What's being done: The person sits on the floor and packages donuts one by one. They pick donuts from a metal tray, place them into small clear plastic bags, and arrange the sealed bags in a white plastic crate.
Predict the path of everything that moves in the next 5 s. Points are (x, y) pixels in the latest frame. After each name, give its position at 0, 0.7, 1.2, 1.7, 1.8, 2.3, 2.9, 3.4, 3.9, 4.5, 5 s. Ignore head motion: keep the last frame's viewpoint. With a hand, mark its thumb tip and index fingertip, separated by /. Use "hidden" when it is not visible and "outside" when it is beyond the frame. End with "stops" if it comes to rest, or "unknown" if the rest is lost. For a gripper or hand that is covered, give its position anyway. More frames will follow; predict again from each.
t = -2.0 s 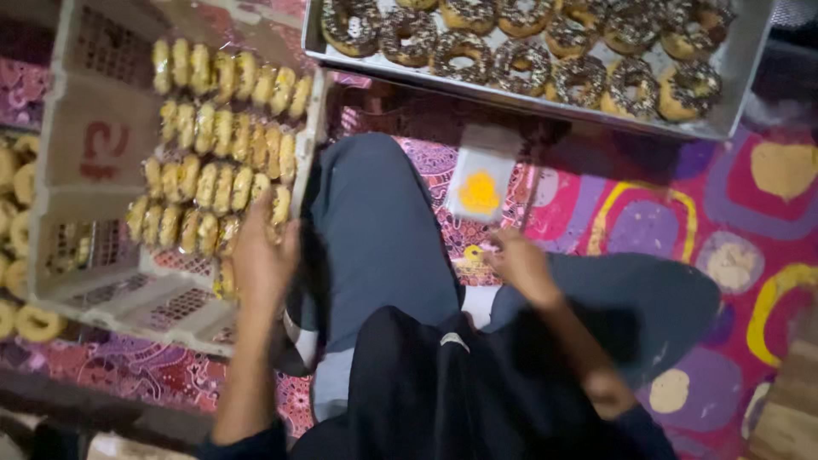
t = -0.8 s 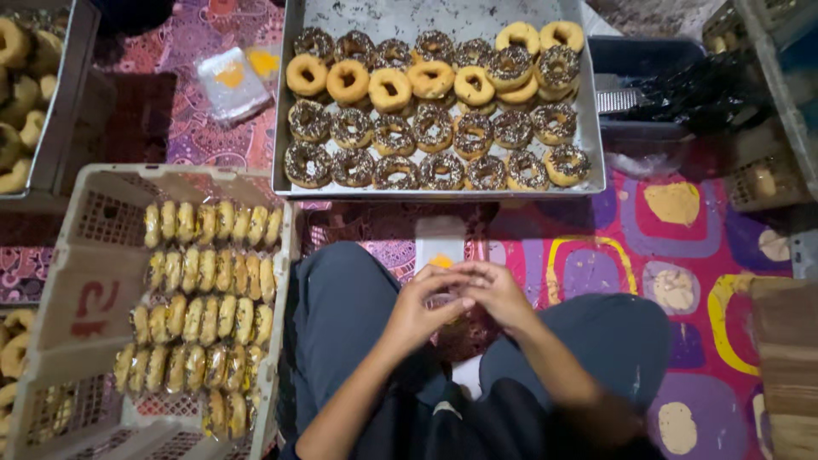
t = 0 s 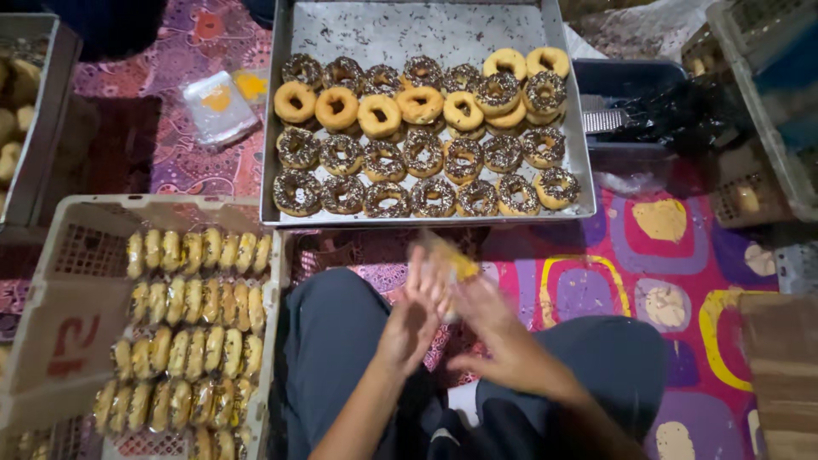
chocolate sprinkle donut: (544, 92) (505, 220) (499, 307) (448, 286) (482, 293) (450, 330) (415, 371) (420, 316) (493, 275) stops
chocolate sprinkle donut: (497, 92) (497, 92) (497, 92) (497, 92) (497, 92) (497, 92) (497, 92) (497, 92) (497, 92) (497, 92) (467, 274)
clear plastic bag with yellow logo: (450, 264) (399, 230) (450, 268) (451, 292) (480, 299) (500, 390) (415, 364) (420, 316) (493, 275) stops
clear plastic bag with yellow logo: hidden hidden hidden hidden hidden (426, 278) (426, 278) (426, 278) (441, 289) (353, 266) (408, 243)
left hand: (395, 271)/(416, 251) (371, 237)/(401, 221) (446, 280)/(443, 249) (458, 289)/(456, 269) (458, 300)/(455, 277) (479, 386)/(484, 380) (378, 349)/(385, 344) (391, 353)/(380, 328) (427, 301)/(413, 254) (337, 264)/(356, 252) (376, 239)/(403, 215)
right hand: (474, 347)/(459, 294) (504, 246)/(596, 182) (491, 335)/(573, 272) (503, 334)/(532, 303) (504, 327)/(506, 308) (526, 351)/(522, 327) (435, 335)/(424, 332) (440, 314)/(445, 296) (417, 267)/(423, 265) (465, 161)/(496, 108) (465, 287)/(550, 222)

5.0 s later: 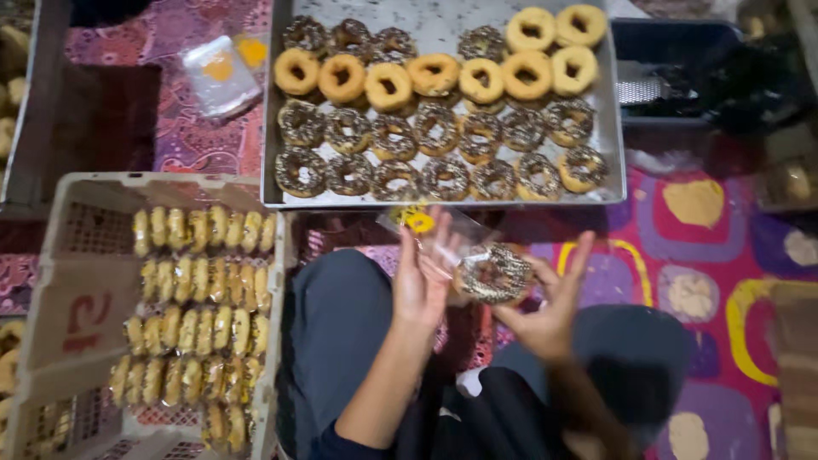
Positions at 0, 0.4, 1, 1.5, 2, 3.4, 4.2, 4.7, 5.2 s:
chocolate sprinkle donut: (493, 273) (465, 249) (522, 388) (477, 400) (369, 348) (527, 258) stops
golden donut with one chocolate side: (527, 75) (527, 75) (527, 75) (527, 75) (527, 75) (527, 75) (561, 84) (509, 318) (515, 292)
clear plastic bag with yellow logo: (432, 235) (463, 250) (518, 375) (477, 396) (369, 348) (527, 258) stops
clear plastic bag with yellow logo: hidden hidden (451, 286) (451, 286) (451, 286) (457, 283) (410, 228) (483, 265) (521, 312)
left hand: (399, 229)/(428, 205) (473, 260)/(466, 238) (503, 357)/(513, 351) (461, 388)/(493, 368) (344, 360)/(342, 355) (439, 282)/(425, 239) (394, 238)/(408, 233) (468, 257)/(463, 242) (491, 285)/(511, 281)
right hand: (490, 284)/(589, 223) (492, 303)/(564, 251) (532, 363)/(529, 340) (478, 413)/(469, 381) (393, 346)/(396, 349) (443, 262)/(451, 261) (564, 121)/(565, 107) (540, 305)/(516, 284) (538, 327)/(559, 292)

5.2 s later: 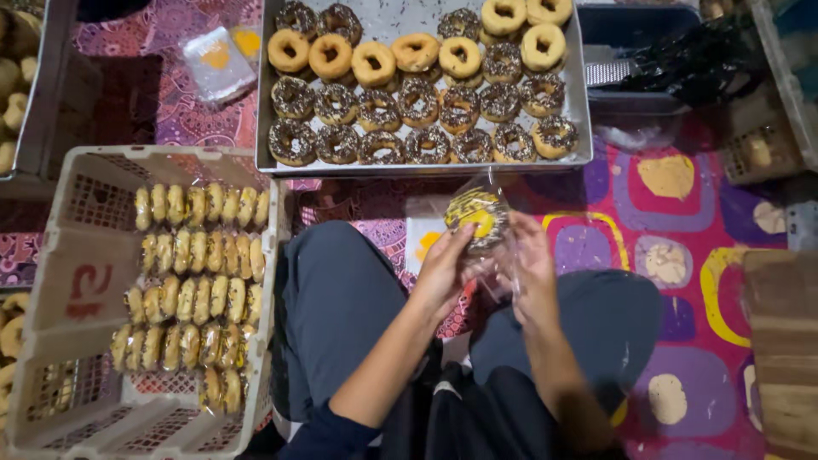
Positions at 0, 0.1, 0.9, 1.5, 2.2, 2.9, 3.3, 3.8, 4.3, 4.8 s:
chocolate sprinkle donut: (497, 235) (497, 235) (497, 235) (497, 235) (497, 235) (321, 290) hidden hidden hidden hidden
chocolate sprinkle donut: (507, 226) (507, 226) (507, 226) (507, 226) (507, 226) (318, 276) hidden hidden hidden hidden
golden donut with one chocolate side: (477, 220) (474, 237) (453, 348) (408, 347) (419, 266) (302, 263) hidden hidden hidden hidden
clear plastic bag with yellow logo: (497, 235) (497, 235) (497, 235) (497, 235) (497, 235) (321, 290) hidden hidden hidden hidden
clear plastic bag with yellow logo: (507, 226) (507, 226) (507, 226) (507, 226) (507, 226) (318, 276) hidden hidden hidden hidden
clear plastic bag with yellow logo: (479, 230) (474, 242) (443, 337) (393, 333) (413, 256) (285, 259) hidden hidden hidden hidden
left hand: (461, 226)/(480, 225) (460, 235)/(477, 231) (465, 332)/(475, 322) (399, 303)/(409, 293) (408, 269)/(402, 260) (323, 287)/(278, 242) (171, 379)/(134, 343) (196, 381)/(159, 365) (426, 253)/(412, 208) (406, 215)/(377, 202)
right hand: (503, 259)/(521, 227) (497, 263)/(509, 238) (568, 284)/(574, 260) (432, 314)/(417, 310) (442, 267)/(443, 256) (454, 266)/(449, 250) (471, 244)/(465, 240) (491, 243)/(484, 243) (442, 223)/(444, 214) (416, 238)/(418, 212)

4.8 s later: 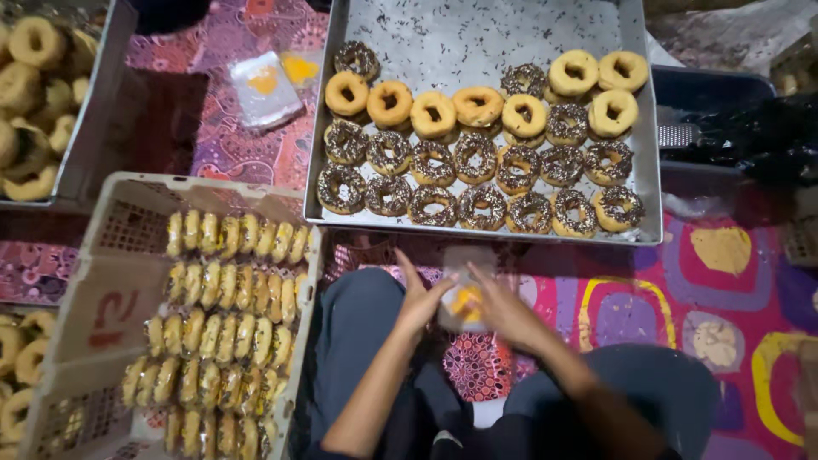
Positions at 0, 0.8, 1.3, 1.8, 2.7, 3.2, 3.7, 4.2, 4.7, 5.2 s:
golden donut with one chocolate side: (478, 106) (508, 276) (537, 346) (541, 399) (498, 452) (402, 343) (522, 302) (547, 292) stops
golden donut with one chocolate side: (433, 114) (433, 114) (433, 114) (433, 114) (433, 114) (433, 114) (433, 114) (433, 114) (433, 114) (499, 270)
clear plastic bag with yellow logo: (465, 296) (419, 263) (517, 310) (538, 384) (497, 444) (402, 345) (522, 302) (547, 292) stops
clear plastic bag with yellow logo: hidden hidden hidden hidden (481, 309) (481, 309) (481, 309) (486, 307) (389, 270) (403, 276)
left hand: (450, 274)/(419, 253) (401, 249)/(430, 243) (534, 319)/(536, 302) (537, 372)/(540, 343) (477, 411)/(485, 404) (391, 379)/(385, 376) (463, 337)/(448, 310) (468, 325)/(456, 274) (380, 275)/(400, 270) (393, 269)/(418, 263)
right hand: (463, 306)/(466, 276) (539, 261)/(515, 250) (557, 360)/(554, 321) (578, 369)/(576, 351) (498, 447)/(489, 414) (440, 362)/(436, 358) (524, 319)/(534, 305) (467, 295)/(474, 290) (436, 261)/(433, 242) (516, 262)/(497, 239)

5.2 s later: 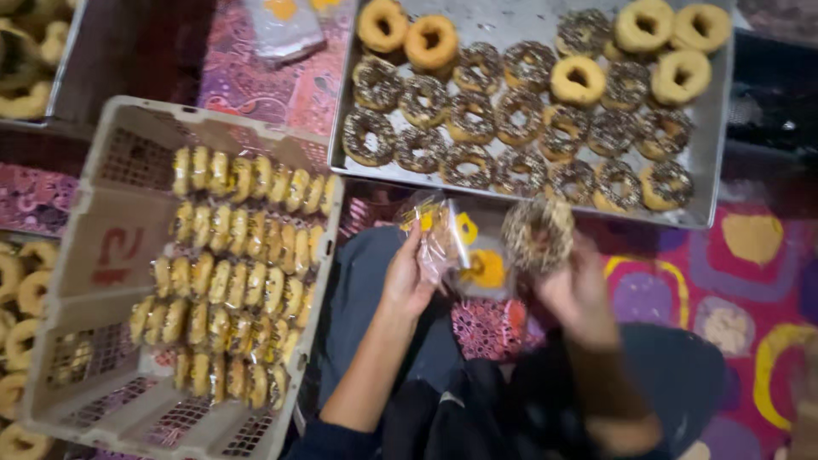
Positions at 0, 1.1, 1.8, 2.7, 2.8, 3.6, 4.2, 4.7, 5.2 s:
golden donut with one chocolate side: (537, 235) (548, 304) (520, 275) (552, 396) (557, 415) (498, 317) (570, 254) stops
clear plastic bag with yellow logo: (432, 234) (523, 281) (529, 288) (587, 446) (562, 421) (500, 318) (571, 254) stops
clear plastic bag with yellow logo: hidden hidden hidden hidden hidden hidden (510, 264) (491, 293) (511, 330)
left hand: (415, 224)/(441, 218) (556, 302)/(545, 273) (545, 302)/(553, 294) (571, 432)/(581, 427) (587, 424)/(607, 412) (485, 326)/(479, 305) (528, 230)/(532, 222) (504, 260)/(502, 265) (487, 278)/(489, 274)
right hand: (559, 228)/(537, 200) (555, 345)/(616, 327) (567, 342)/(594, 329) (597, 395)/(592, 352) (555, 426)/(533, 387) (519, 321)/(519, 306) (583, 251)/(602, 240) (500, 302)/(509, 277) (550, 297)/(529, 309)

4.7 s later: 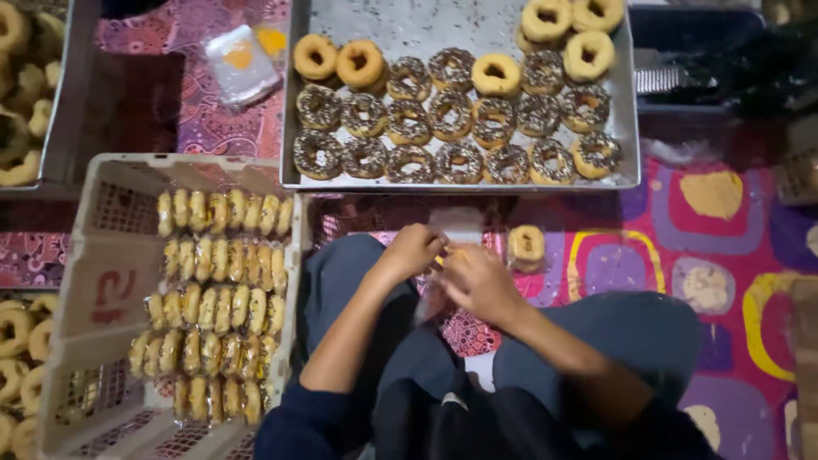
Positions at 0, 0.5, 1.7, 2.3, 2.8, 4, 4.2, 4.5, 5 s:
golden donut with one chocolate side: (524, 261) hidden hidden hidden hidden hidden hidden (508, 248) hidden
golden donut with one chocolate side: (527, 243) (527, 243) (527, 243) (527, 243) (527, 243) hidden hidden (494, 246) hidden
golden donut with one chocolate side: (496, 74) (496, 74) (468, 284) (492, 285) (491, 372) (529, 243) (524, 240) (481, 243) hidden
clear plastic bag with yellow logo: (524, 261) hidden hidden hidden hidden hidden hidden (508, 248) hidden
clear plastic bag with yellow logo: (527, 243) (527, 243) (527, 243) (527, 243) (527, 243) hidden hidden (494, 246) hidden
clear plastic bag with yellow logo: (437, 275) (445, 297) (422, 215) (492, 286) (492, 373) (529, 243) (525, 240) (480, 244) hidden
left hand: (446, 243)/(447, 250) (416, 251)/(420, 249) (405, 208)/(430, 199) (490, 296)/(491, 277) (495, 370)/(507, 363) (510, 254)/(507, 247) (512, 255)/(516, 252) (504, 268)/(462, 244) (126, 402)/(73, 375)
right hand: (444, 280)/(448, 255) (475, 260)/(461, 276) (490, 262)/(466, 243) (519, 305)/(518, 291) (556, 359)/(550, 315) (528, 251)/(536, 240) (531, 246)/(533, 237) (522, 259)/(512, 247) (495, 283)/(482, 267)

